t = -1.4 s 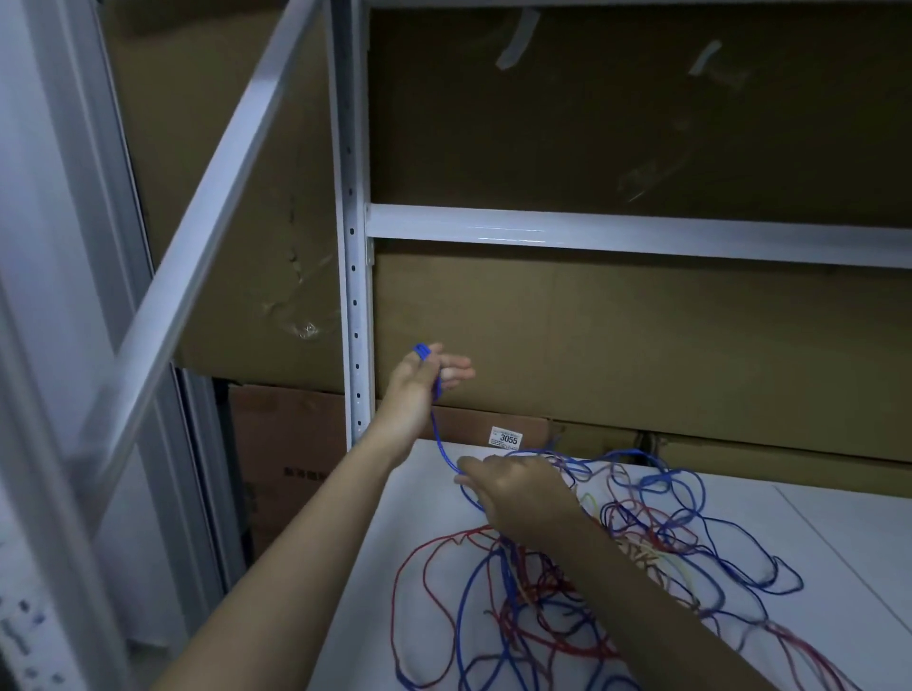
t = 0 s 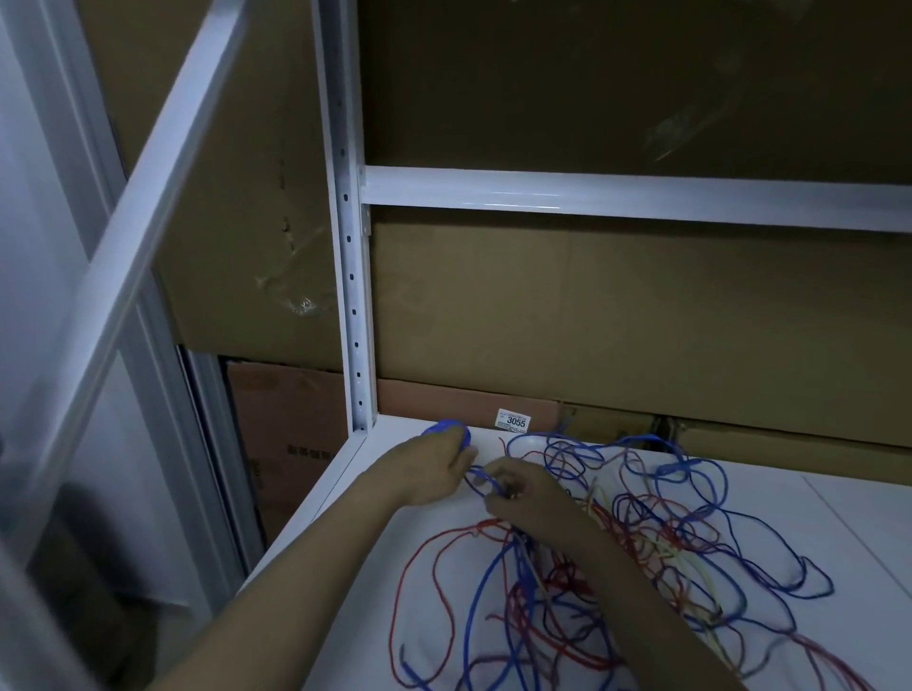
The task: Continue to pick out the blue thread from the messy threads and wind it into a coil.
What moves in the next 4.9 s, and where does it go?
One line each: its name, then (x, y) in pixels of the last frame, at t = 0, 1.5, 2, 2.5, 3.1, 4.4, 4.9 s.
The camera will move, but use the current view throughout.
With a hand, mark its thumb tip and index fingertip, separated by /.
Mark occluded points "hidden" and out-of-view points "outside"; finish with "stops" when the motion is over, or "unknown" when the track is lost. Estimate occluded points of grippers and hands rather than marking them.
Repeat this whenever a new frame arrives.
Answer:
blue thread with coiled end: (450, 432) (469, 428) (446, 365) (422, 340) (426, 350) (461, 436) (437, 388)
tangle of red, blue and yellow threads: (591, 563) (558, 539) (544, 506) (532, 491) (532, 495) (545, 522) (547, 527)
left hand: (475, 450)/(453, 460) (500, 454)/(475, 467) (451, 390)/(437, 391) (452, 354)/(414, 359) (449, 340)/(418, 368) (480, 447)/(446, 452) (455, 381)/(428, 414)
right hand: (485, 500)/(475, 487) (502, 412)/(512, 432) (524, 345)/(537, 367) (540, 272)/(534, 280) (550, 286)/(536, 294) (475, 452)/(472, 413) (489, 450)/(489, 454)

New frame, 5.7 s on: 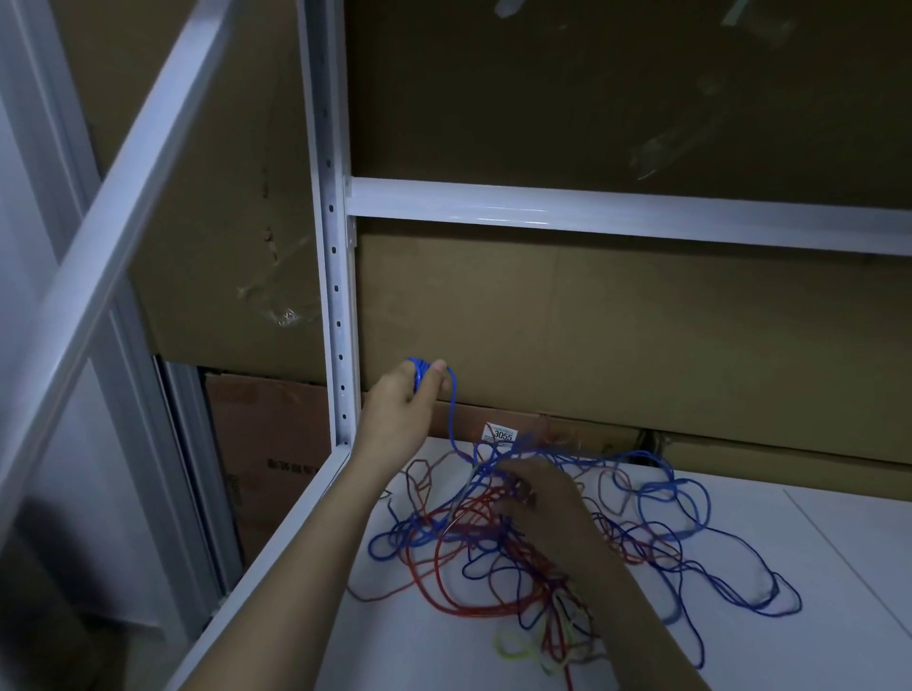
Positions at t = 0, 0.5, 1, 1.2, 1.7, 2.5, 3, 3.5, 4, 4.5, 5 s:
blue thread with coiled end: (419, 373) (408, 369) (408, 348) (399, 318) (415, 329) (385, 354) (444, 461) (430, 388) (428, 387) (442, 380) (436, 374)
tangle of red, blue and yellow threads: (542, 549) (529, 550) (522, 550) (535, 547) (522, 552) (529, 549) (518, 555) (522, 561) (522, 546) (527, 539) (526, 539)
left hand: (436, 359)/(446, 392) (424, 352)/(436, 387) (426, 332)/(433, 369) (414, 298)/(420, 338) (425, 308)/(436, 354) (398, 357)/(415, 364) (477, 465)/(432, 491) (447, 378)/(441, 419) (423, 356)/(432, 413) (432, 346)/(450, 403) (434, 344)/(440, 394)
right hand: (494, 496)/(488, 460) (504, 475)/(499, 449) (475, 441)/(479, 445) (488, 504)/(496, 501) (448, 394)/(442, 409) (425, 492)/(422, 493) (470, 460)/(467, 457) (470, 482)/(464, 488) (510, 405)/(515, 439) (490, 382)/(491, 405) (513, 365)/(508, 386)

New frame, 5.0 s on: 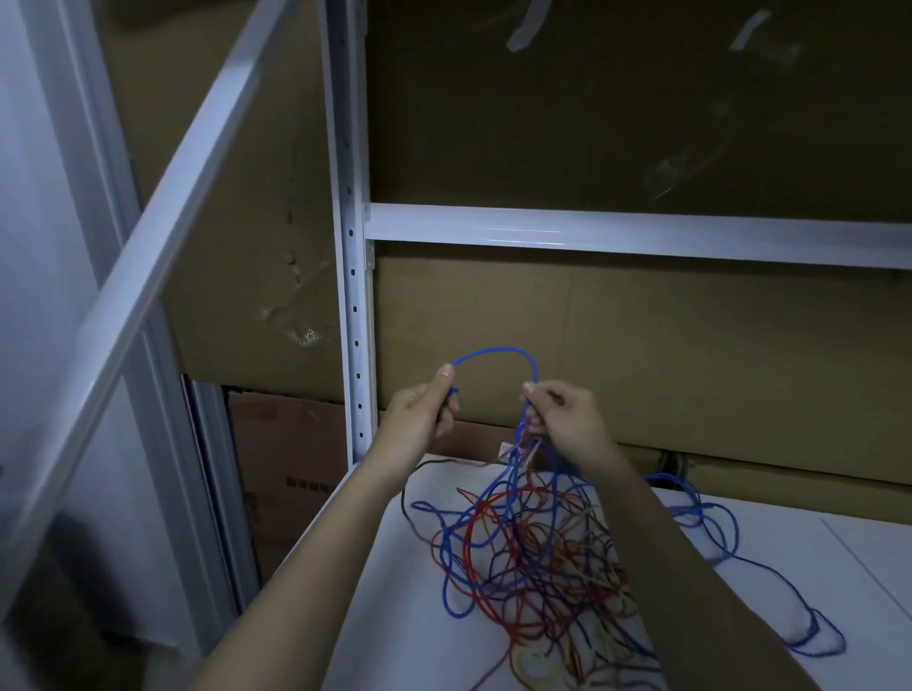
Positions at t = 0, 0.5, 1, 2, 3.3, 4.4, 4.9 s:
blue thread with coiled end: (450, 393) (448, 390) (454, 446) (439, 390) (489, 452) (427, 398) (433, 437)
tangle of red, blue and yellow threads: (542, 563) (542, 584) (564, 585) (564, 585) (557, 559) (551, 569) (531, 575)
left hand: (447, 363)/(453, 412) (428, 346)/(458, 385) (480, 467)/(459, 474) (456, 376)/(454, 411) (511, 473)/(490, 479) (411, 346)/(440, 371) (475, 453)/(431, 472)
right hand: (528, 384)/(522, 405) (482, 462)/(501, 484) (478, 505)/(479, 473) (472, 511)/(503, 539) (530, 350)/(532, 378) (447, 470)/(448, 475) (476, 446)/(476, 450)

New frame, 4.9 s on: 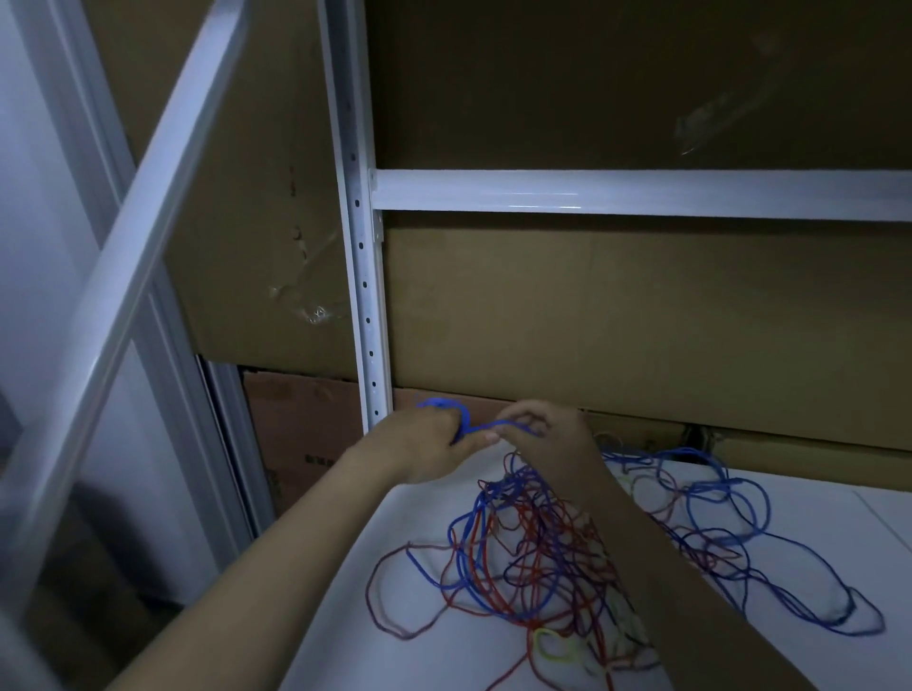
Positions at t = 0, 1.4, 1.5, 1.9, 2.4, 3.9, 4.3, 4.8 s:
blue thread with coiled end: (450, 416) (464, 423) (461, 395) (468, 338) (446, 313) (473, 412) (450, 409) (441, 381)
tangle of red, blue and yellow threads: (556, 556) (572, 542) (567, 537) (576, 529) (592, 544) (570, 540) (555, 534) (541, 541)
left hand: (495, 432)/(450, 451) (477, 442)/(454, 445) (482, 414)/(460, 419) (498, 353)/(477, 364) (483, 326)/(464, 339) (498, 435)/(474, 432) (486, 432)/(457, 430) (462, 369)/(457, 405)
right hand: (495, 424)/(496, 429) (476, 460)/(486, 461) (483, 426)/(494, 438) (505, 402)/(525, 415) (539, 506)/(542, 506) (543, 315)/(532, 334) (556, 324)/(565, 328) (526, 409)/(535, 392)

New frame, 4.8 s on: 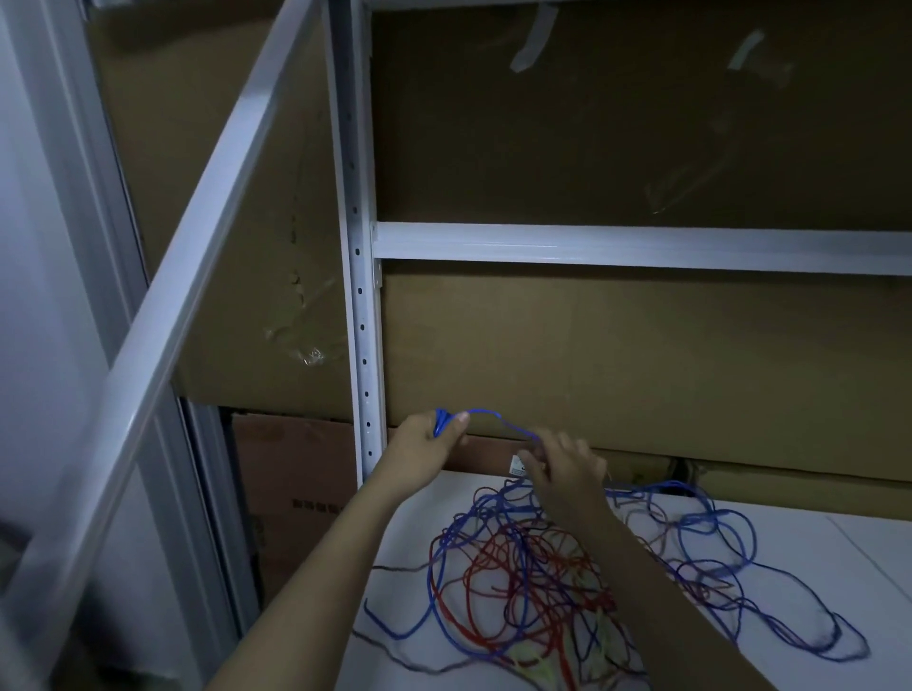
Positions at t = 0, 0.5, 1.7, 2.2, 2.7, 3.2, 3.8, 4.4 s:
blue thread with coiled end: (443, 422) (476, 430) (435, 423) (445, 417) (429, 400) (465, 444) (445, 402) (430, 409)
tangle of red, blue and yellow threads: (549, 584) (549, 584) (542, 569) (557, 543) (569, 569) (568, 566) (588, 571) (567, 573)
left hand: (465, 411)/(461, 446) (477, 389)/(480, 426) (457, 423)/(425, 449) (451, 387)/(434, 432) (431, 384)/(447, 381) (496, 456)/(469, 468) (468, 385)/(460, 427) (431, 382)/(442, 427)
right hand: (525, 447)/(531, 431) (486, 423)/(474, 445) (472, 433)/(488, 454) (488, 336)/(484, 344) (452, 480)/(447, 473) (493, 439)/(489, 444) (482, 497)/(480, 494) (482, 480)/(480, 501)

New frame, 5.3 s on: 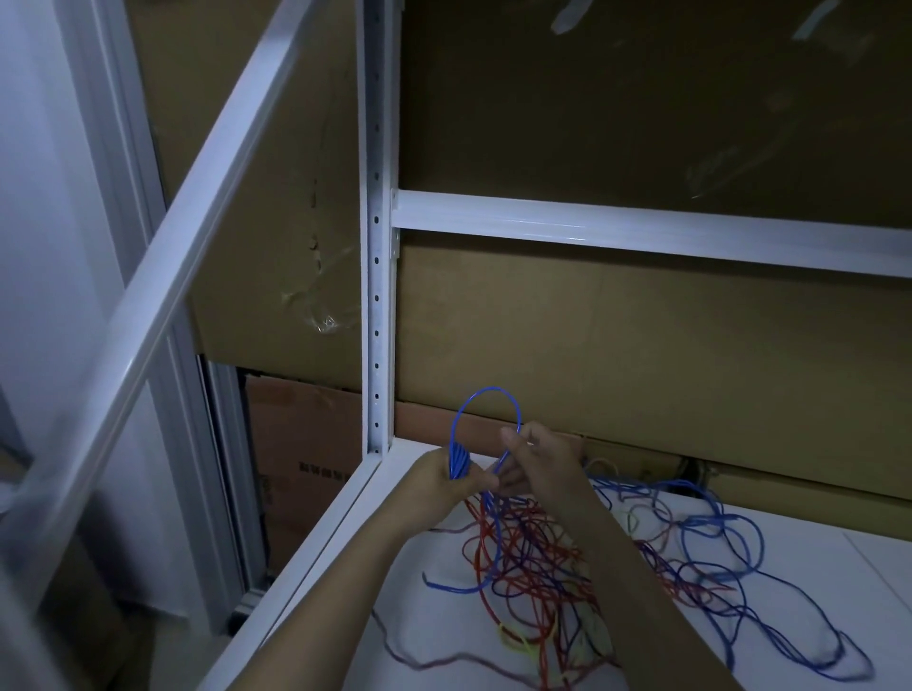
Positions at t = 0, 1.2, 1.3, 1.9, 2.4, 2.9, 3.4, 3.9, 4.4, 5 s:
blue thread with coiled end: (457, 460) (444, 483) (441, 484) (434, 497) (432, 506) (443, 467) (409, 390) (439, 465) (435, 425) (414, 399)
left hand: (495, 474)/(471, 489) (471, 492)/(446, 504) (469, 494)/(447, 507) (462, 502)/(432, 518) (453, 513)/(432, 525) (476, 462)/(446, 496) (415, 355)/(437, 375) (478, 475)/(434, 494) (433, 389)/(440, 442) (430, 375)/(453, 403)
right hand: (500, 431)/(509, 456) (475, 455)/(467, 467) (494, 437)/(482, 448) (480, 455)/(479, 462) (574, 395)/(562, 397) (499, 470)/(499, 400) (442, 491)/(446, 511) (513, 486)/(504, 484) (492, 490)/(485, 483) (481, 556)/(455, 529)

